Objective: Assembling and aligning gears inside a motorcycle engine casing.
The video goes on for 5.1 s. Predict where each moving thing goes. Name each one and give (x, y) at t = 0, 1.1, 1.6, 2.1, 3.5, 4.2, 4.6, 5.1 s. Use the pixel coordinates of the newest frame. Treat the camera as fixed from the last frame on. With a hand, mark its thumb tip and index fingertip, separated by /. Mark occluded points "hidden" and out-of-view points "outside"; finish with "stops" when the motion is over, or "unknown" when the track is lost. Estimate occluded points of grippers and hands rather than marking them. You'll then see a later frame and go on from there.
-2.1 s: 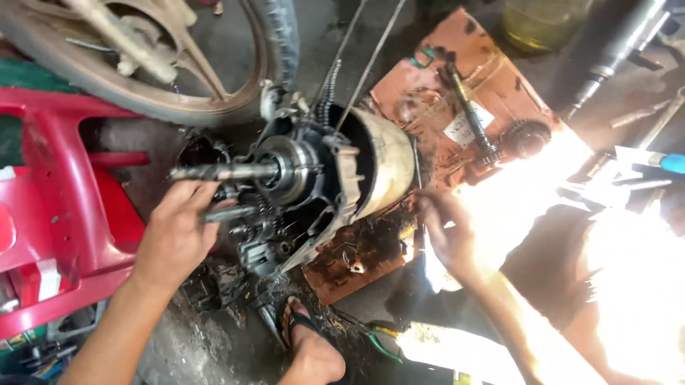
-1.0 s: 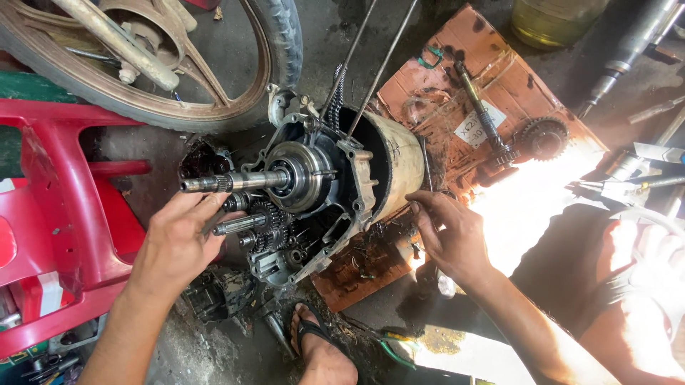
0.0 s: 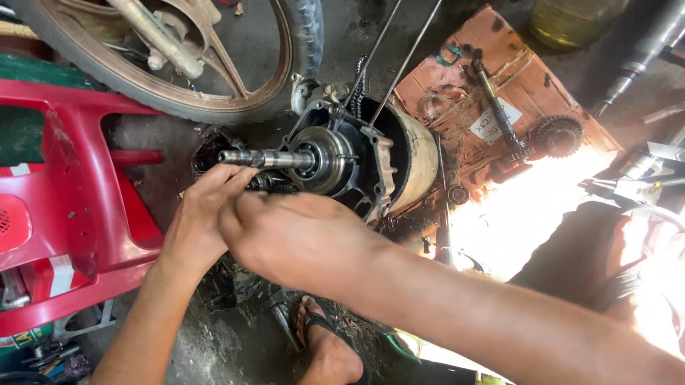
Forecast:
left hand: (254, 207)/(259, 172) (241, 204)/(252, 179) (227, 197)/(226, 206) (232, 203)/(236, 193) (258, 184)/(251, 154) (275, 191)/(276, 153) (268, 187)/(266, 166) (267, 163)/(264, 162)
right hand: (262, 222)/(252, 211) (246, 191)/(250, 195) (244, 193)/(255, 209) (244, 198)/(249, 206) (498, 99)/(494, 99) (279, 161)/(289, 168) (258, 161)/(265, 172) (262, 162)/(273, 174)

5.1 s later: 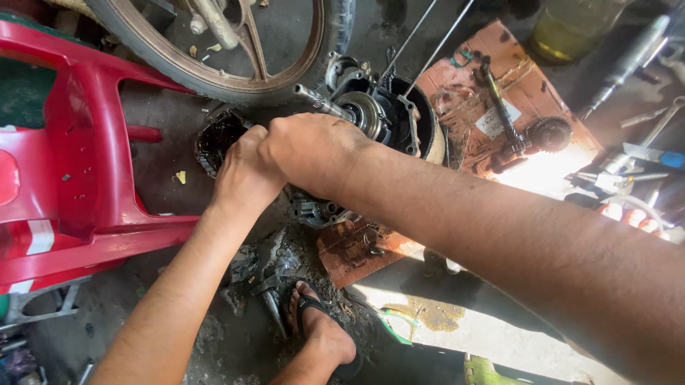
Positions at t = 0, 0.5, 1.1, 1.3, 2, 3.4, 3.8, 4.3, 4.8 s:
steel shaft with geared end: (500, 105) (500, 105) (500, 105) (500, 105) (500, 105) (500, 105) (466, 93) (447, 176) (293, 248)
plastic bottle of yellow oil: (573, 28) (573, 28) (573, 28) (573, 28) (573, 28) (573, 28) (573, 28) (535, 31) (503, 50)
left hand: (282, 146)/(277, 146) (281, 158)/(276, 139) (278, 192)/(281, 180) (274, 198)/(282, 183) (265, 206)/(271, 190) (470, 153)/(465, 162) (485, 115)/(471, 115) (440, 192)/(458, 173) (287, 259)/(301, 232)
right hand: (285, 143)/(293, 156) (309, 146)/(309, 155) (297, 173)/(300, 165) (269, 175)/(272, 162) (275, 162)/(275, 161) (595, 134)/(587, 133) (619, 101)/(604, 117) (546, 5)/(524, 19) (522, 120)/(526, 88)

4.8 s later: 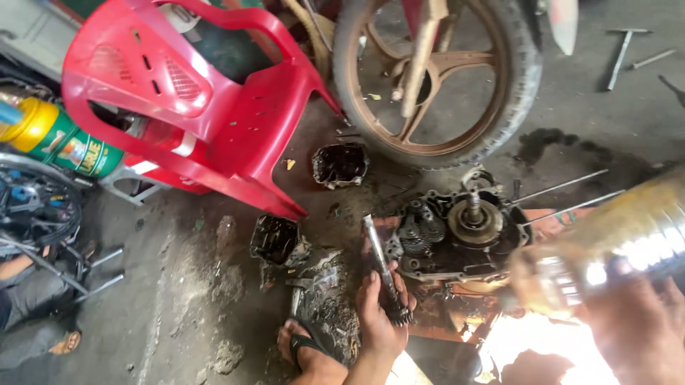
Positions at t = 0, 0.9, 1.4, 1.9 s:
steel shaft with geared end: (385, 273) (370, 269) (362, 270) (357, 258)
plastic bottle of yellow oil: (610, 244) (410, 196) (402, 200) (387, 239)
left hand: (374, 276)/(393, 264) (365, 273)/(374, 263) (359, 278)/(365, 267) (356, 269)/(363, 262)
right hand: (597, 297)/(612, 279) (398, 255)/(419, 207) (383, 263)/(405, 214) (370, 289)/(381, 252)

